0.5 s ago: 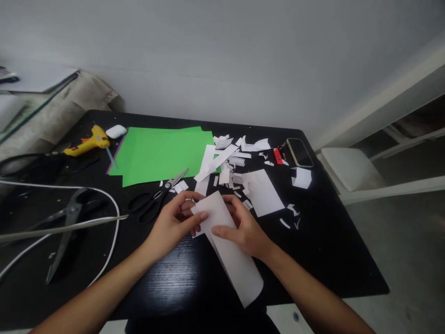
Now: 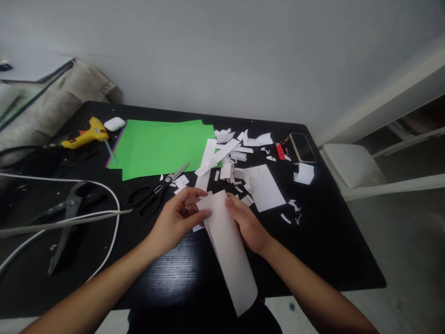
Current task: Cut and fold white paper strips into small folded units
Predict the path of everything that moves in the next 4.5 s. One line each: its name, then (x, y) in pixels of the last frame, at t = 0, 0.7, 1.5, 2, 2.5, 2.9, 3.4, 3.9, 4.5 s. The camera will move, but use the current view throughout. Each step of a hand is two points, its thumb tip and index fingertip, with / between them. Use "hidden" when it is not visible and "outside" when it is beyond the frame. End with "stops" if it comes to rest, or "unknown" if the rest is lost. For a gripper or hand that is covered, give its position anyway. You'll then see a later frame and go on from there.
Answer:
long folded white paper sheet: (229, 250) (235, 253) (237, 257) (240, 263) (240, 264) (241, 265) (240, 265) (239, 267) (233, 255)
left hand: (211, 211)/(207, 197) (214, 216)/(217, 202) (216, 222)/(215, 207) (213, 222)/(217, 209) (212, 221)/(215, 212) (212, 221)/(215, 212) (212, 221)/(215, 213) (211, 214)/(201, 226) (204, 207)/(194, 222)
right hand: (221, 199)/(215, 204) (216, 210)/(220, 207) (215, 213)/(219, 203) (214, 218)/(219, 205) (213, 219)/(219, 205) (214, 218)/(219, 204) (213, 218)/(218, 205) (212, 220)/(217, 206) (220, 203)/(221, 203)

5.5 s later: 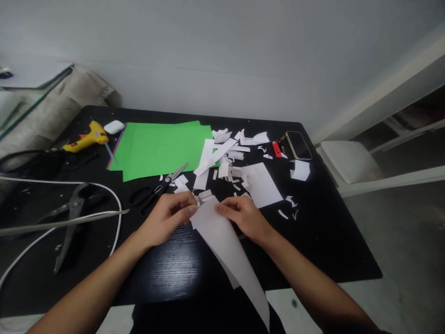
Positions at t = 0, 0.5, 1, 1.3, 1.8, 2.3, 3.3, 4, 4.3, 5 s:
long folded white paper sheet: (227, 250) (214, 231) (202, 233) (189, 240) (188, 249) (189, 252) (188, 254) (186, 254) stops
left hand: (199, 205)/(193, 217) (190, 195)/(184, 207) (186, 224)/(186, 226) (211, 214)/(202, 219) (207, 204)/(201, 212) (208, 210)/(202, 218) (210, 215)/(202, 220) (211, 215)/(202, 222) (212, 217)/(203, 221) (213, 217)/(205, 223)
right hand: (212, 207)/(212, 215) (215, 220)/(218, 224) (223, 217)/(228, 209) (214, 213)/(218, 198) (208, 221)/(210, 206) (212, 227)/(213, 207) (212, 227)/(214, 211) (212, 229)/(212, 212) stops

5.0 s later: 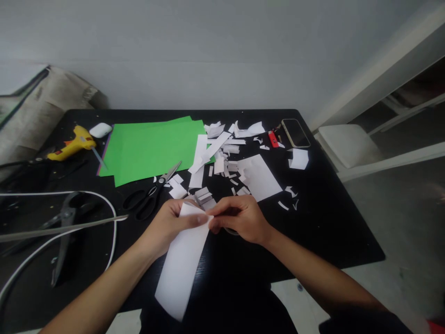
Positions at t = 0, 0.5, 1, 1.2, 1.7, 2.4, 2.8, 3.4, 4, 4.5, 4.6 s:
long folded white paper sheet: (183, 261) (183, 261) (183, 261) (183, 261) (182, 260) (183, 260) (182, 260) (184, 259) (185, 258) (185, 256) (188, 253)
left hand: (209, 217)/(203, 223) (208, 217)/(203, 222) (208, 218)/(204, 223) (208, 217)/(203, 223) (208, 217)/(201, 221) (209, 216)/(201, 221) (209, 216)/(202, 222) (208, 211)/(198, 219) (195, 195)/(192, 204) (193, 193)/(193, 200) (193, 193)/(193, 199)
right hand: (208, 226)/(209, 214) (208, 226)/(209, 214) (208, 226)/(209, 214) (208, 226)/(209, 214) (209, 227)/(208, 213) (209, 224)/(208, 213) (209, 224)/(208, 213) (207, 215)/(212, 219) (213, 204)/(218, 214) stops

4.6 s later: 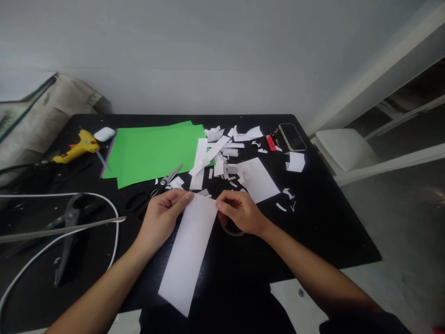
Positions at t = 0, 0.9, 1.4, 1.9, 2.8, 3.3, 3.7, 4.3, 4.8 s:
long folded white paper sheet: (188, 252) (193, 253) (194, 250) (199, 242) (221, 193) (218, 231) (222, 241) (211, 230) (190, 240)
left hand: (194, 194)/(194, 201) (204, 202)/(201, 208) (207, 206)/(205, 214) (211, 211)/(206, 223) (187, 192)/(185, 200) (198, 198)/(195, 202) (207, 208)/(206, 209) (194, 200)/(188, 196) (168, 215)/(161, 211)
right hand: (214, 203)/(219, 213) (210, 204)/(219, 215) (211, 203)/(215, 209) (215, 196)/(218, 204) (246, 166)/(246, 173) (214, 210)/(214, 212) (210, 212)/(209, 215) (216, 214)/(217, 216) (238, 233)/(240, 237)

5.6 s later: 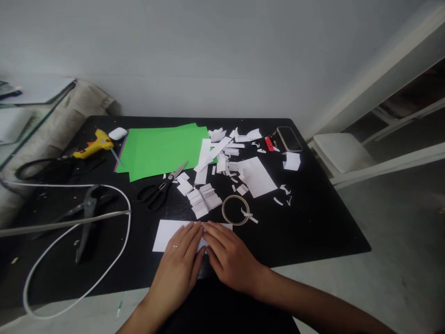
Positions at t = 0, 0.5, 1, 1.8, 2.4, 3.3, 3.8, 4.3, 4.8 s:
long folded white paper sheet: (193, 236) (188, 240) (189, 239) (179, 241) (175, 241) (186, 241) (186, 241) (180, 240) (185, 240)
left hand: (202, 248)/(208, 227) (199, 249)/(200, 226) (187, 247)/(185, 223) (160, 245)/(163, 226) stops
right hand: (210, 250)/(198, 234) (214, 247)/(204, 234) (214, 246)/(203, 234) (189, 245)/(184, 241) (176, 241)/(172, 225) (224, 233)/(218, 225) (208, 221)/(212, 224) (186, 227)/(193, 233) (209, 223)/(215, 233)

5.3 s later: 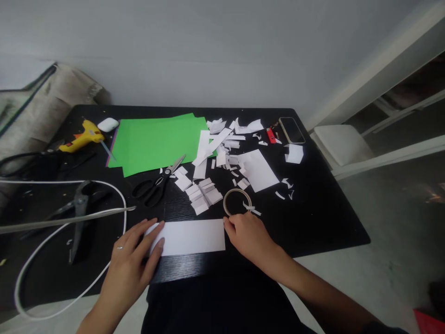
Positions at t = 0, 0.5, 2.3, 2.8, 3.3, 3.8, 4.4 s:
long folded white paper sheet: (186, 238) (192, 235) (181, 238) (182, 238) (182, 240) (195, 255) (202, 232)
left hand: (160, 243)/(165, 224) (186, 232)/(186, 236) (144, 224)/(138, 237) (141, 224)/(132, 240) (161, 232)/(157, 226) (190, 244)/(190, 240) (193, 230)/(197, 234)
right hand: (227, 218)/(230, 233) (207, 237)/(208, 237) (204, 239)/(209, 238) (204, 240)/(207, 236) (205, 245)/(203, 228) (212, 233)/(211, 232) (223, 208)/(228, 197)

